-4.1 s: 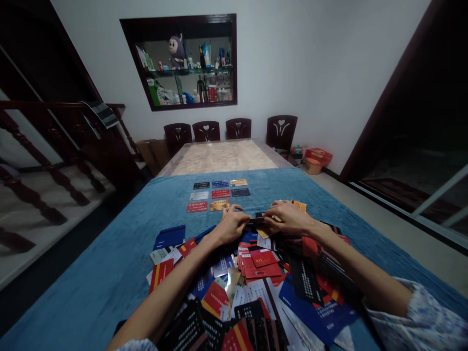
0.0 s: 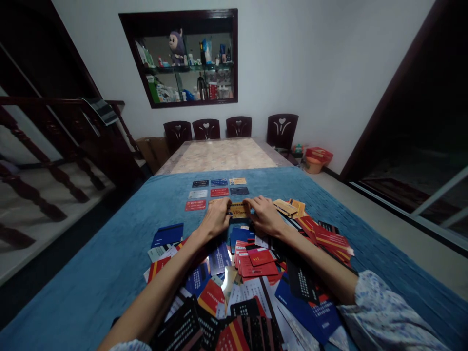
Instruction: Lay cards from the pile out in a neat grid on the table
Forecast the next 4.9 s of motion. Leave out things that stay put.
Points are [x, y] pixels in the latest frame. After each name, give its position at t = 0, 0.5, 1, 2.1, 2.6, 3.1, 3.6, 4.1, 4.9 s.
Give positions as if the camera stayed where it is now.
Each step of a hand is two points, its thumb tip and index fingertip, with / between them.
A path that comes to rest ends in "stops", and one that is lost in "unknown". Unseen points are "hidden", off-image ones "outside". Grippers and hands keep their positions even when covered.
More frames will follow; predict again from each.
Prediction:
small stack of gold cards: [239, 210] [240, 210] [240, 204] [237, 177] [237, 177] [237, 179] [237, 179] [238, 179] [242, 179]
left hand: [228, 216]/[232, 207] [228, 219]/[232, 207] [231, 216]/[232, 205] [231, 187]/[231, 184] [230, 186]/[231, 184] [229, 187]/[231, 186] [230, 186]/[232, 185] [230, 187]/[232, 184] [238, 183]/[242, 179]
right hand: [249, 211]/[243, 203] [249, 217]/[244, 202] [250, 212]/[246, 204] [246, 184]/[243, 182] [244, 184]/[242, 181] [245, 186]/[243, 183] [244, 186]/[243, 183] [244, 185]/[243, 182] [268, 181]/[264, 178]

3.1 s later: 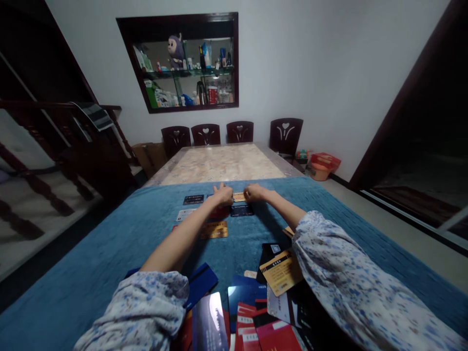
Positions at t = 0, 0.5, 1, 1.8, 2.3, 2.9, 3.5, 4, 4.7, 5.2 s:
small stack of red cards: hidden hidden hidden hidden [379, 294] [379, 294] [381, 298] [357, 278] [350, 272] [345, 267]
left hand: [228, 204]/[232, 202] [230, 203]/[232, 200] [230, 203]/[233, 199] [239, 200]/[245, 194] [263, 220]/[274, 210] [352, 293]/[362, 283] [366, 308]/[361, 306] [346, 290]/[345, 299] [322, 266]/[338, 267] [318, 273]/[344, 261]
right hand: [248, 202]/[245, 198] [248, 202]/[246, 198] [247, 201]/[246, 196] [278, 200]/[273, 195] [322, 227]/[317, 225] [395, 290]/[376, 276] [405, 316]/[373, 294] [387, 314]/[365, 296] [379, 290]/[352, 265] [363, 280]/[344, 254]

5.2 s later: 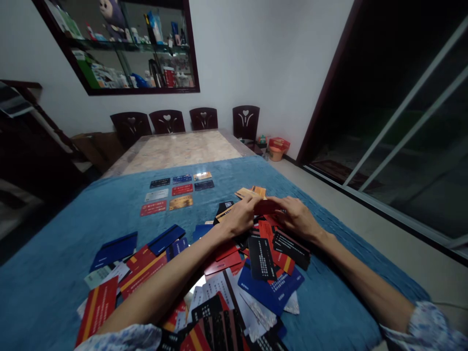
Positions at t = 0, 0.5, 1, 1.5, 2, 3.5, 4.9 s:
small stack of red cards: [268, 207] [266, 207] [263, 205] [247, 203] [223, 199] [182, 190] [182, 191]
left hand: [253, 214]/[266, 203] [251, 213]/[263, 201] [251, 217]/[260, 197] [241, 214]/[242, 198] [209, 209]/[217, 195] [172, 199]/[178, 194] [173, 202]/[178, 197]
right hand: [276, 211]/[267, 199] [272, 214]/[266, 197] [268, 211]/[267, 197] [255, 208]/[250, 193] [233, 204]/[228, 192] [192, 196]/[192, 189] [192, 197]/[192, 192]

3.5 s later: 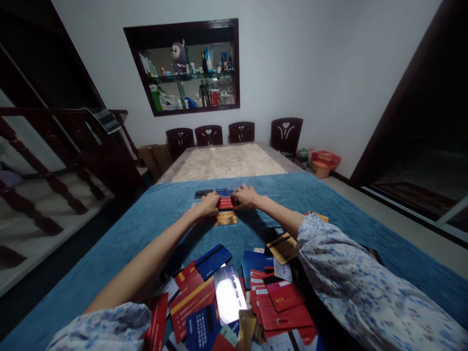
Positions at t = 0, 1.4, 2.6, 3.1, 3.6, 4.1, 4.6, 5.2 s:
left hand: [215, 210]/[220, 205] [215, 213]/[219, 208] [214, 212]/[219, 208] [218, 217]/[220, 210] [211, 234]/[221, 223] [209, 266]/[216, 258] [210, 275]/[213, 269] [204, 264]/[211, 267]
right hand: [234, 209]/[234, 202] [234, 210]/[233, 205] [233, 207]/[232, 202] [245, 215]/[238, 209] [245, 233]/[236, 225] [229, 261]/[218, 248] [230, 263]/[216, 258] [223, 249]/[215, 250]

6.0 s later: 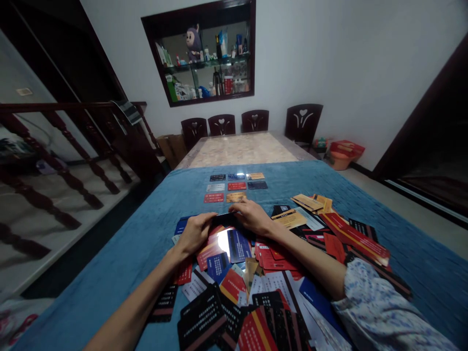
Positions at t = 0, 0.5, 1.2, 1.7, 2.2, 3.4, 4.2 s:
small stack of blue cards: [224, 218] [226, 218] [225, 219] [227, 219] [224, 217] [224, 211] [228, 207]
left hand: [211, 221]/[220, 217] [211, 221]/[220, 221] [218, 220]/[223, 214] [218, 221]/[224, 220] [212, 220]/[219, 216] [216, 223]/[222, 203] [220, 217]/[226, 204]
right hand: [236, 215]/[229, 212] [239, 217]/[237, 219] [231, 215]/[224, 213] [233, 215]/[227, 212] [237, 216]/[228, 210] [235, 219]/[229, 202] [239, 214]/[235, 200]

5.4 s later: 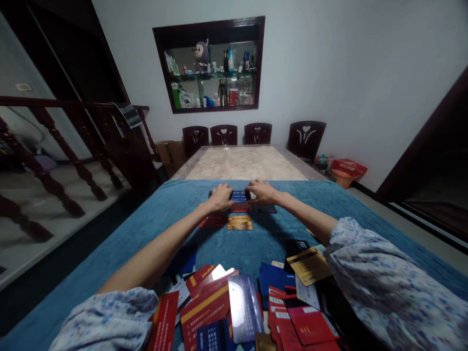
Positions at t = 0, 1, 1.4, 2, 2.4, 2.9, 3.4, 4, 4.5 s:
left hand: [232, 203]/[233, 196] [232, 200]/[233, 196] [231, 200]/[233, 198] [231, 198]/[233, 195] [230, 200]/[234, 199] [230, 216]/[235, 212] [229, 241]/[240, 235] [254, 276]/[269, 270] [302, 269]/[307, 262]
right hand: [249, 203]/[246, 195] [247, 199]/[244, 194] [247, 198]/[245, 195] [248, 200]/[245, 193] [247, 198]/[244, 191] [249, 208]/[245, 204] [259, 250]/[251, 244] [288, 281]/[279, 270] [324, 258]/[318, 249]

